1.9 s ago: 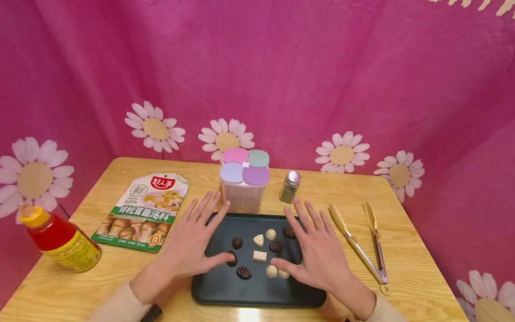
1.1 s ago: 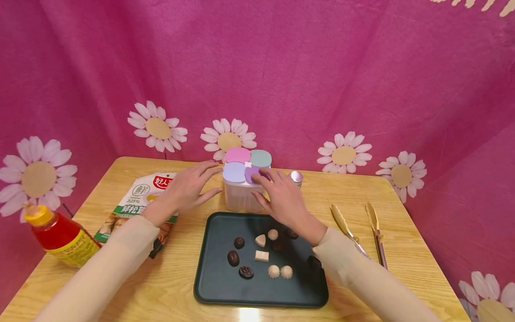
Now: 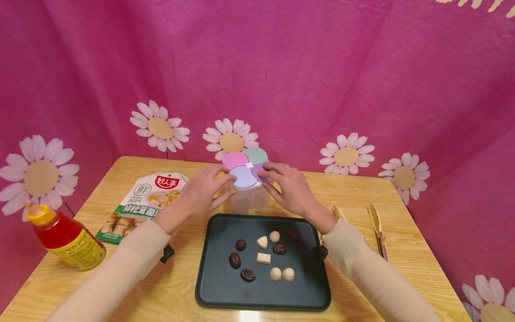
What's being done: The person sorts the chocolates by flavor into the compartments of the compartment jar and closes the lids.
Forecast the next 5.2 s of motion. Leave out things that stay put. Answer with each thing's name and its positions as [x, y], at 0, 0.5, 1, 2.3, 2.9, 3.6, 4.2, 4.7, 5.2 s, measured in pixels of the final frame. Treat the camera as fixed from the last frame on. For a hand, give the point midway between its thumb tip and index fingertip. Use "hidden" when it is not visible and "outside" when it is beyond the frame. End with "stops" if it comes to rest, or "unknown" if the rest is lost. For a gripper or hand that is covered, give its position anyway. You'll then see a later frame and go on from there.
metal tongs with yellow tips: [376, 237] [376, 237] [376, 237] [376, 237] [376, 237] [376, 237] [366, 240] [366, 240] [366, 229]
left hand: [239, 185] [238, 179] [240, 179] [239, 174] [247, 162] stops
right hand: [263, 181] [250, 184] [253, 185] [257, 175] [264, 165] [306, 190] [367, 233] [366, 244] [369, 231]

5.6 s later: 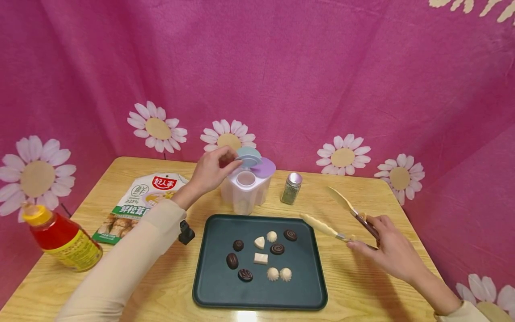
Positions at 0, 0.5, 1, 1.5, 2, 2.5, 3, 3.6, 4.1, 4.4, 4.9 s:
metal tongs with yellow tips: [348, 226] [336, 240] [334, 240] [329, 240] [326, 231] [303, 193] [289, 178] [298, 192] [313, 234] [315, 248] [316, 250]
oval dark chocolate: [290, 235] [290, 235] [290, 235] [290, 234] [285, 224] [262, 187] [249, 174] [241, 209] stops
right hand: [354, 228] [341, 240] [339, 242] [334, 243] [333, 233] [314, 196] [299, 181] [310, 196] [321, 234] [322, 249] [325, 251]

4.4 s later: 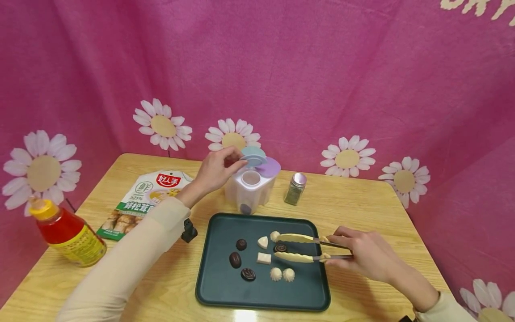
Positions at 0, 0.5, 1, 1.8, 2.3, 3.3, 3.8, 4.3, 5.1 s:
metal tongs with yellow tips: [319, 250] [321, 251] [321, 239] [298, 182] [293, 180] [284, 237] [278, 237] [277, 238] [293, 202]
oval dark chocolate: [280, 249] [280, 248] [279, 233] [258, 176] [246, 197] hidden hidden hidden hidden
round dark chocolate: [241, 244] [241, 244] [241, 244] [241, 244] [241, 244] [241, 244] [241, 244] [242, 242] [251, 198]
right hand: [326, 250] [328, 252] [331, 240] [310, 186] [302, 184] [293, 234] [286, 235] [286, 236] [304, 203]

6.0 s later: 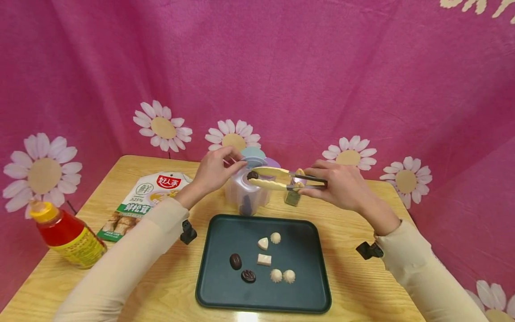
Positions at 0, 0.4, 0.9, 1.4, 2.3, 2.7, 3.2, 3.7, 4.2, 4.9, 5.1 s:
metal tongs with yellow tips: [294, 181] [295, 190] [288, 234] [276, 252] [273, 247] [280, 223] [294, 183] [292, 182] [296, 188] [301, 242] [297, 259]
ridged oval dark chocolate: [236, 261] [236, 261] [236, 261] [236, 261] [235, 252] [240, 221] [253, 178] [253, 175] hidden hidden hidden
right hand: [303, 184] [305, 193] [297, 234] [283, 251] [281, 244] [291, 223] [306, 188] [301, 185] [309, 191] [309, 242] [306, 257]

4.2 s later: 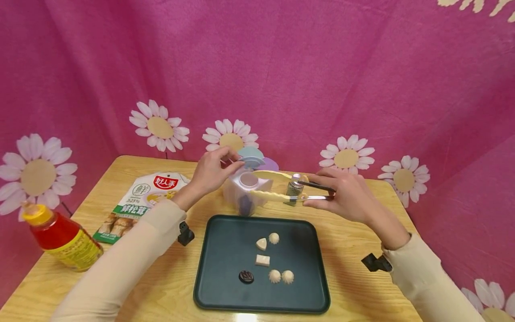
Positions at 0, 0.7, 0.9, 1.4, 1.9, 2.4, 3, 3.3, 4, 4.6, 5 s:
metal tongs with yellow tips: [295, 189] [299, 243] [295, 260] [292, 275] [286, 275] [289, 255] [294, 201] [291, 184] [296, 183] [325, 201] [339, 210]
swirled oval dark chocolate: [246, 277] [246, 277] [246, 277] [246, 277] [246, 278] [246, 255] [252, 194] [250, 177] hidden hidden hidden
right hand: [307, 192] [308, 242] [305, 257] [300, 273] [295, 272] [298, 254] [306, 203] [301, 188] [308, 186] [333, 205] [346, 214]

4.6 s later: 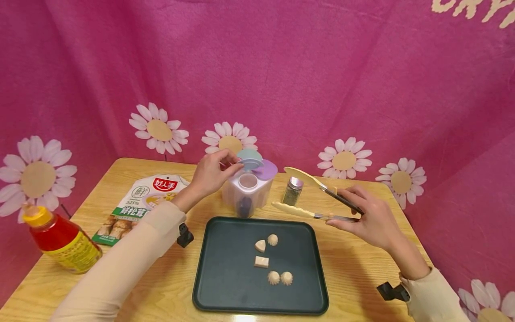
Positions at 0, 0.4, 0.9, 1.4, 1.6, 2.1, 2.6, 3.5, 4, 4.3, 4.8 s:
metal tongs with yellow tips: [323, 202] [337, 211] [356, 210] [350, 221] [347, 222] [348, 226] [348, 226] [355, 222] stops
left hand: [244, 165] [244, 165] [244, 165] [244, 165] [244, 165] [244, 165] [244, 165] [244, 167] [244, 167] [244, 168] [244, 179]
right hand: [331, 207] [344, 215] [362, 213] [355, 223] [352, 224] [351, 227] [353, 227] [293, 176] [263, 167] [260, 168] [258, 181]

